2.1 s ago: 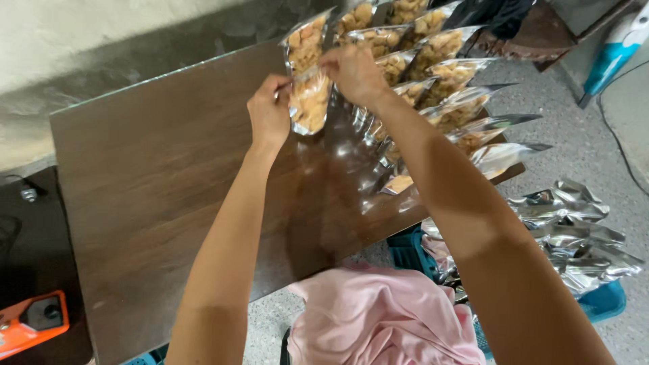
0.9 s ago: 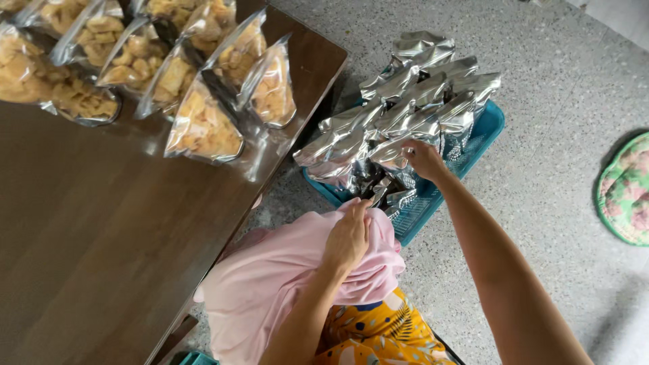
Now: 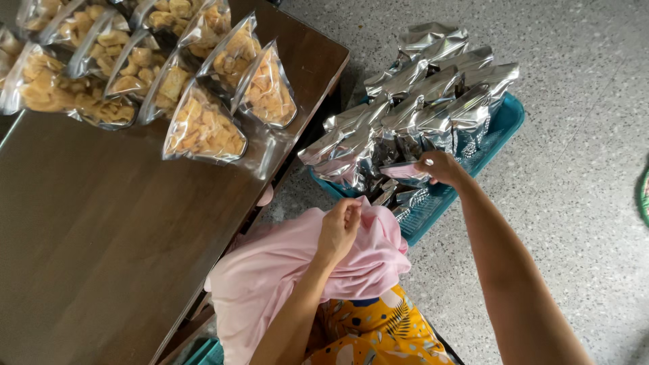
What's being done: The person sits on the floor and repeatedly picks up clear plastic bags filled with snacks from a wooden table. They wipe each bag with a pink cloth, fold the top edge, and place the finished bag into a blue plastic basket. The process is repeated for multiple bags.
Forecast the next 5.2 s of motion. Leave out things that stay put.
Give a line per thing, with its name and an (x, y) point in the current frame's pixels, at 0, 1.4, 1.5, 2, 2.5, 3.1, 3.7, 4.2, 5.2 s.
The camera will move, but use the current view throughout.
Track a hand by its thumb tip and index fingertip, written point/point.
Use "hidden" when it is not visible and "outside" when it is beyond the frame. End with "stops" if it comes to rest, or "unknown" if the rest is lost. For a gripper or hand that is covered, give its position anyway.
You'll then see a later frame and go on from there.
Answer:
pink cloth: (304, 266) (380, 245) (387, 238) (382, 237) (333, 251) (342, 266) (314, 238) (365, 267) (333, 265)
clear and foil snack bag: (408, 174) (306, 259) (305, 257) (298, 265) (269, 285) (291, 266) (273, 290) (299, 282) (290, 299)
left hand: (360, 210)/(359, 206) (264, 286)/(268, 272) (266, 285)/(270, 273) (258, 293)/(263, 278) (273, 299)/(280, 290) (264, 301)/(269, 286) (269, 303)/(274, 293) (280, 317)/(277, 319) (283, 326)/(283, 334)
right hand: (415, 165)/(416, 163) (448, 216)/(434, 197) (459, 217)/(445, 207) (495, 195)/(461, 196) (310, 311)/(329, 298) (378, 206)/(366, 199) (283, 265)/(282, 261) (470, 243)/(440, 221) (379, 283)/(363, 273)

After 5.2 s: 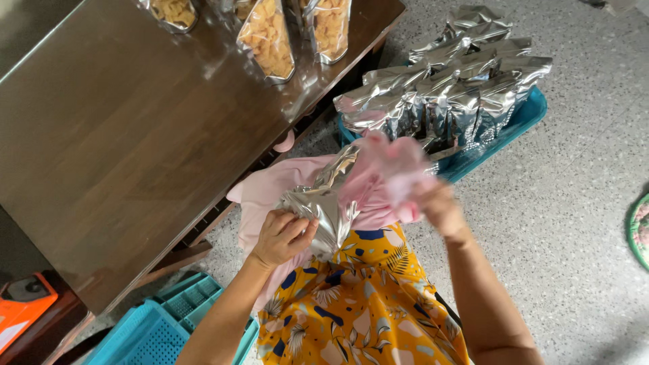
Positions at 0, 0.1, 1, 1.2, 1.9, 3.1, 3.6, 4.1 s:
pink cloth: (365, 188) (342, 183) (389, 190) (379, 202) (274, 196) (267, 200) stops
clear and foil snack bag: (324, 203) (317, 219) (338, 212) (340, 199) (334, 196) (329, 197) (336, 197) (338, 198)
left hand: (313, 225)/(314, 229) (314, 227)/(315, 231) (357, 177)/(373, 179) (368, 152)/(374, 132) (343, 146)/(342, 143) (358, 159)/(342, 131) (349, 152)/(350, 134) (349, 149)/(353, 144)
right hand: (409, 199)/(393, 195) (352, 227)/(347, 213) (437, 200)/(421, 181) (390, 200)/(388, 197) (370, 175)/(372, 173) (366, 174)/(372, 158) (362, 161)/(373, 147) (359, 157)/(362, 151)

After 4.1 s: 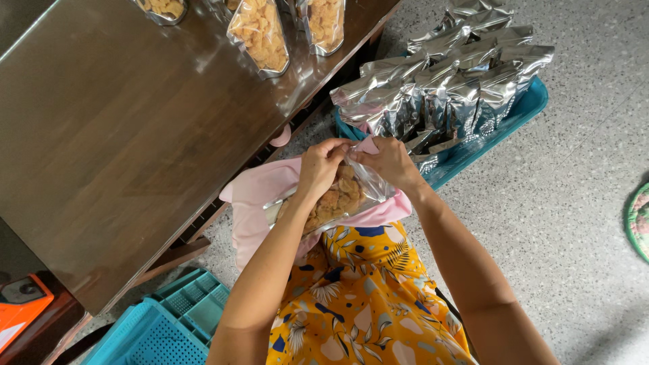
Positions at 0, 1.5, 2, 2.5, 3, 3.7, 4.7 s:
pink cloth: (264, 198) (367, 199) (294, 211) stops
clear and foil snack bag: (335, 198) (330, 184) (302, 200) (148, 84) (147, 31) (153, 7) (153, 7)
clear and foil snack bag: hidden hidden hidden hidden hidden (428, 144) (367, 127)
left hand: (345, 148)/(349, 142) (334, 134)/(333, 135) (274, 162)/(274, 155) (97, 88)/(90, 67) (108, 29)/(107, 14) (335, 135)/(335, 135) (334, 145)/(328, 144)
right hand: (356, 155)/(358, 150) (415, 159)/(429, 161) (334, 158)/(336, 153) (154, 39)/(149, 33) outside (426, 125)/(422, 125) (368, 173)/(365, 165)

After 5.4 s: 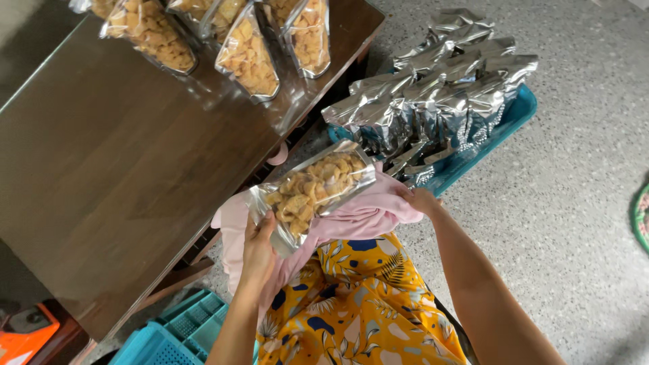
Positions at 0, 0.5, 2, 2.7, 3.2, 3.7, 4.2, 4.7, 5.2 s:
pink cloth: (345, 218) (350, 212) (367, 196) (339, 207) (344, 221) (320, 204) (349, 222) (332, 213) (366, 219)
clear and foil snack bag: (314, 191) (305, 197) (305, 194) (308, 201) (307, 207) (285, 208) (318, 201) (304, 223) (316, 224)
left hand: (269, 213)/(267, 197) (266, 220)/(264, 205) (263, 219)/(263, 204) (284, 228)/(286, 211) (279, 224)/(283, 215) (286, 226)/(287, 213) (286, 223)/(290, 219) (292, 261)/(296, 261) (290, 256)/(293, 257)
right hand: (399, 183)/(407, 186) (437, 187)/(402, 187) (457, 147)/(426, 151) (349, 253)/(333, 237) (349, 161)/(345, 157) (303, 236)/(308, 226) (385, 149)/(376, 170) (334, 278)/(324, 266) (366, 168)/(359, 164)

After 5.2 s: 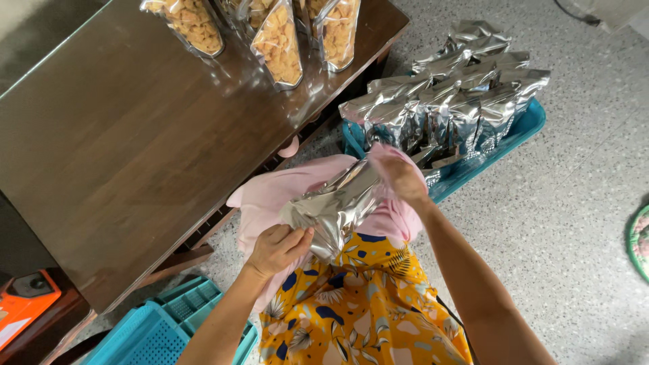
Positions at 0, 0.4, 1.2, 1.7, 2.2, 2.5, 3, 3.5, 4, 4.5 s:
pink cloth: (380, 208) (337, 193) (377, 188) (378, 201) (374, 210) (376, 212) (376, 210) (386, 196) (273, 195) (269, 201)
clear and foil snack bag: (335, 205) (302, 223) (310, 213) (332, 200) (332, 203) (334, 201) (333, 201) (335, 205) stops
left hand: (307, 234)/(311, 234) (307, 237)/(309, 238) (322, 181)/(335, 175) (346, 156)/(347, 150) (340, 156)/(340, 154) (341, 155)/(340, 153) (339, 156)/(337, 154) (368, 154)/(345, 152) (361, 162)/(353, 149) (350, 157)/(352, 151)
right hand: (386, 156)/(379, 153) (335, 234)/(324, 223) (467, 153)/(436, 146) (375, 192)/(373, 187) (373, 188)/(370, 184) (378, 199)/(377, 192) (361, 174)/(360, 169) (475, 173)/(467, 182) (370, 182)/(377, 165) (362, 161)/(360, 154)

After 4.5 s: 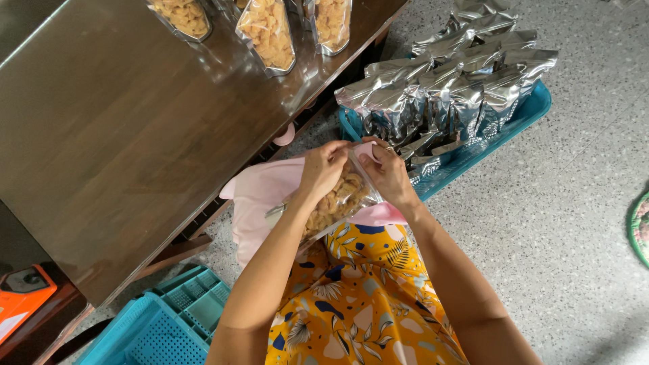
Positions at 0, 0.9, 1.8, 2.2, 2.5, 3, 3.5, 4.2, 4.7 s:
pink cloth: (264, 198) (271, 198) (304, 219) (304, 219) (304, 219) (304, 219) (329, 194) (364, 202) (393, 182)
clear and foil snack bag: (335, 198) (334, 204) (292, 208) (170, 90) (167, 48) (190, 8) stops
clear and foil snack bag: hidden hidden hidden hidden hidden hidden (390, 104) (389, 118) (382, 107)
left hand: (347, 153)/(349, 146) (353, 151)/(352, 154) (266, 158)/(269, 152) (113, 84)/(115, 82) (125, 39)/(130, 41) (161, 44)/(140, 26) (376, 145)/(378, 140) (389, 132)/(375, 120) (352, 121)/(353, 122)
right hand: (359, 157)/(357, 149) (382, 196)/(386, 201) (329, 160)/(321, 156) (164, 45)/(161, 40) outside (414, 123)/(411, 118) (424, 147)/(408, 146) (479, 176)/(438, 178) (528, 170)/(493, 158)

